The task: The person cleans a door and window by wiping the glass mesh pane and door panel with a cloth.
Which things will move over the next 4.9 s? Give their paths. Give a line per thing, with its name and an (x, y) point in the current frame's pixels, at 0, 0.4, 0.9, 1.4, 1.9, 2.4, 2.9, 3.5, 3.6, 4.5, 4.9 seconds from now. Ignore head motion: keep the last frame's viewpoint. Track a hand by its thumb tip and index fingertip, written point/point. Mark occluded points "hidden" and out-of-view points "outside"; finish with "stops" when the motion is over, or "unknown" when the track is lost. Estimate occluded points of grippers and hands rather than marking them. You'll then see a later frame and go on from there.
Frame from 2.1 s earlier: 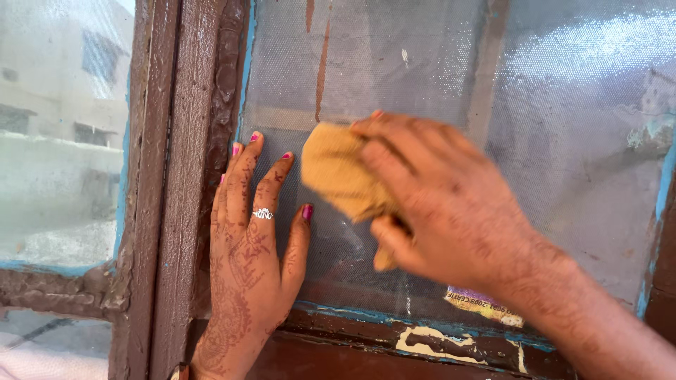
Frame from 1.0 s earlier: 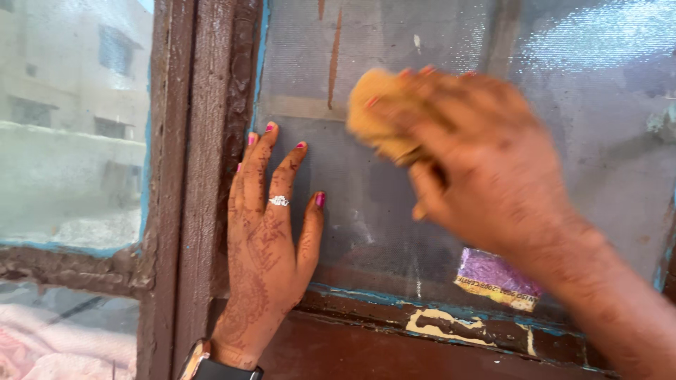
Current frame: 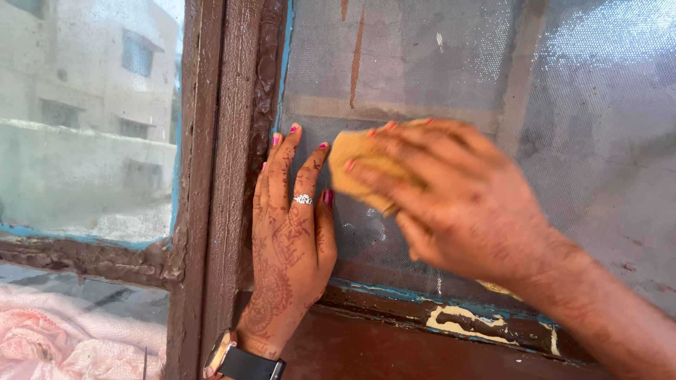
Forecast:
mustard-yellow cleaning cloth: (370, 167) (370, 172) (389, 146) (391, 143) (399, 128) (398, 131) (393, 139) (426, 108) (434, 101) (400, 128) (384, 151)
left hand: (317, 199)/(321, 147) (317, 198)/(320, 150) (318, 200)/(321, 152) (319, 201)/(322, 154) (320, 201)/(323, 154) (318, 205)/(324, 157) (318, 205)/(321, 159) (320, 206)/(323, 161) (320, 208)/(324, 162) (319, 212)/(320, 167) (319, 212)/(318, 167)
right hand: (381, 201)/(356, 162) (385, 217)/(347, 177) (402, 189)/(371, 147) (417, 187)/(383, 141) (421, 162)/(396, 118) (424, 172)/(394, 129) (414, 174)/(390, 132) (445, 147)/(428, 96) (456, 142)/(437, 90) (432, 174)/(402, 126) (401, 195)/(374, 156)

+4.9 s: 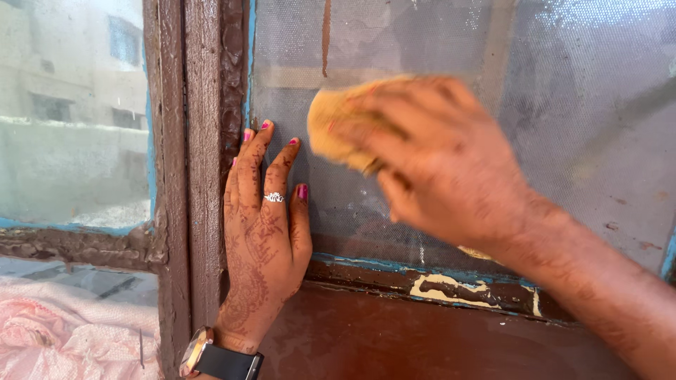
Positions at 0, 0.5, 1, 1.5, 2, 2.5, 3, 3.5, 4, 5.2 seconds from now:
mustard-yellow cleaning cloth: (354, 121) (350, 130) (349, 128) (344, 141) (351, 133) (344, 153) (345, 143) (350, 127) (402, 49) (500, 261)
left hand: (295, 189)/(291, 142) (297, 189)/(292, 143) (299, 192)/(295, 143) (299, 194)/(292, 146) (300, 195)/(292, 146) (299, 194)/(288, 147) (297, 196)/(287, 149) (286, 174)/(278, 140) (314, 122)/(316, 59) (315, 147)/(303, 68)
right hand: (376, 167)/(342, 127) (371, 176)/(330, 132) (372, 177)/(335, 138) (365, 194)/(323, 158) (369, 186)/(330, 145) (366, 202)/(315, 163) (368, 190)/(318, 148) (370, 174)/(329, 128) (418, 121)/(396, 39) (478, 288)/(514, 224)

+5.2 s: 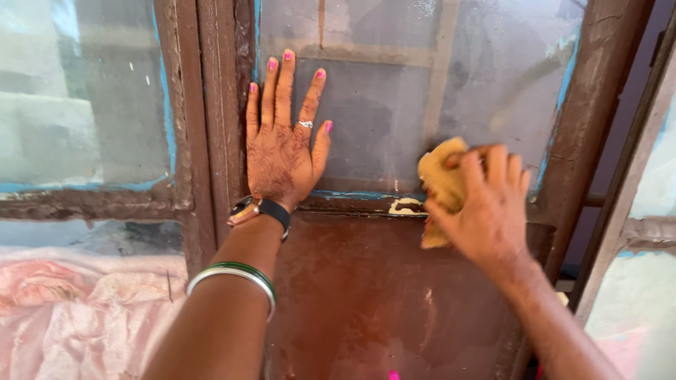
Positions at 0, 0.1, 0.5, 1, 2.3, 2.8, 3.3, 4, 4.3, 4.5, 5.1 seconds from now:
mustard-yellow cleaning cloth: (446, 185) (467, 166) (455, 191) (444, 189) (483, 164) (510, 127) (490, 206) (471, 282) (467, 274) (458, 281) (464, 271)
left hand: (327, 123)/(321, 68) (327, 123)/(321, 68) (325, 124)/(319, 71) (325, 127)/(320, 73) (329, 129)/(322, 76) (328, 130)/(323, 78) (326, 133)/(319, 83) (324, 156)/(314, 136) (322, 180)/(309, 171) (329, 214)/(319, 189) (352, 302)/(314, 260)
right hand: (433, 203)/(453, 162) (452, 175)/(481, 138) (451, 211)/(464, 173) (440, 200)/(448, 168) (463, 164)/(492, 144) (493, 117)/(530, 107) (470, 200)/(504, 191) (463, 268)/(488, 273) (458, 270)/(483, 271) (440, 274)/(470, 276) (456, 292)/(473, 260)

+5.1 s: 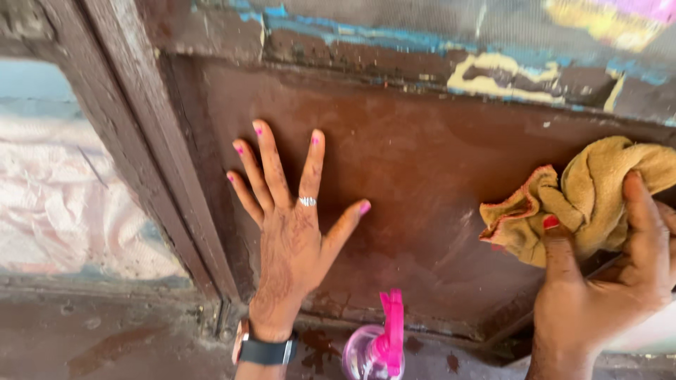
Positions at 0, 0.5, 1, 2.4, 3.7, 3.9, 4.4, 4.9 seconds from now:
mustard-yellow cleaning cloth: (579, 198) (557, 203) (480, 207) (503, 240) (519, 231) (474, 235) (504, 230) (535, 227)
left hand: (366, 206)/(314, 135) (374, 233)/(328, 155) (373, 230)/(329, 152) (372, 225)/(344, 145) (366, 237)/(336, 163) stops
right hand: (543, 226)/(615, 186) (529, 226)/(605, 182) (466, 237)/(515, 192) (485, 255)/(530, 231) (499, 248)/(550, 222) (466, 262)/(500, 228) (489, 242)/(535, 217) (514, 248)/(568, 225)

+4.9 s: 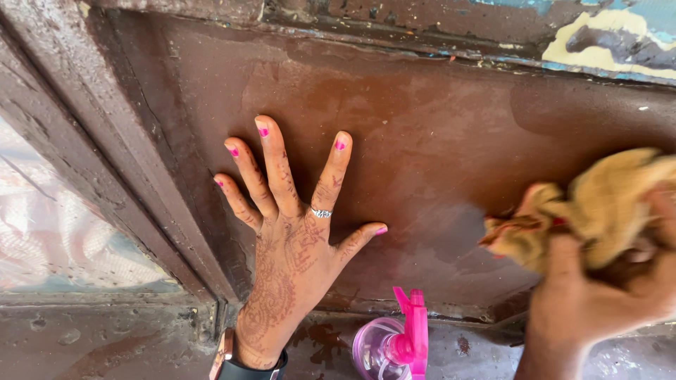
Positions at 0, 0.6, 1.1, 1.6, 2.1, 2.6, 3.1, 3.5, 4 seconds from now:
mustard-yellow cleaning cloth: (591, 209) (599, 192) (602, 194) (611, 213) (567, 229) (525, 234) (491, 243) (548, 195) (583, 193)
left hand: (381, 232)/(345, 139) (386, 230)/(345, 140) (386, 230)/(345, 141) (382, 230)/(342, 142) (379, 233)/(337, 147) (375, 236)/(335, 151) (374, 236)/(333, 151) (371, 237)/(332, 152) (371, 239)/(334, 159)
right hand: (563, 235)/(639, 207) (590, 221)/(617, 201) (586, 214)/(608, 193) (582, 219)/(644, 202) (533, 236)/(614, 205) (507, 248)/(555, 214) (485, 260)/(519, 225) (531, 224)/(590, 180) (552, 216)/(627, 185)

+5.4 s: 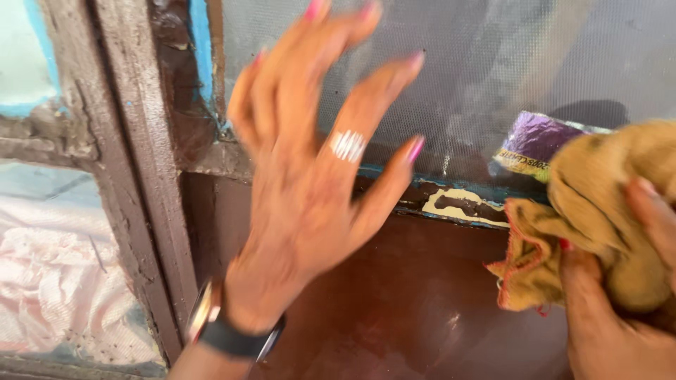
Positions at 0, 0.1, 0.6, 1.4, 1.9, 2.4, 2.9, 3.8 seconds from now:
mustard-yellow cleaning cloth: (597, 216) (596, 201) (625, 213) (485, 304) (468, 299) (459, 294) (451, 301) (422, 321)
left hand: (401, 149)/(396, 71) (438, 89)/outside (444, 70)/outside (372, 238)/(369, 191) (370, 242)/(368, 189) (375, 246)/(371, 178) (377, 247)/(372, 180) (375, 248)/(377, 186)
right hand: (580, 247)/(642, 201) (573, 239)/(618, 192) (566, 248)/(618, 212) (476, 294)/(500, 276) (453, 306)/(467, 282) (454, 316)/(477, 281) (439, 323)/(461, 288) (412, 348)/(410, 317)

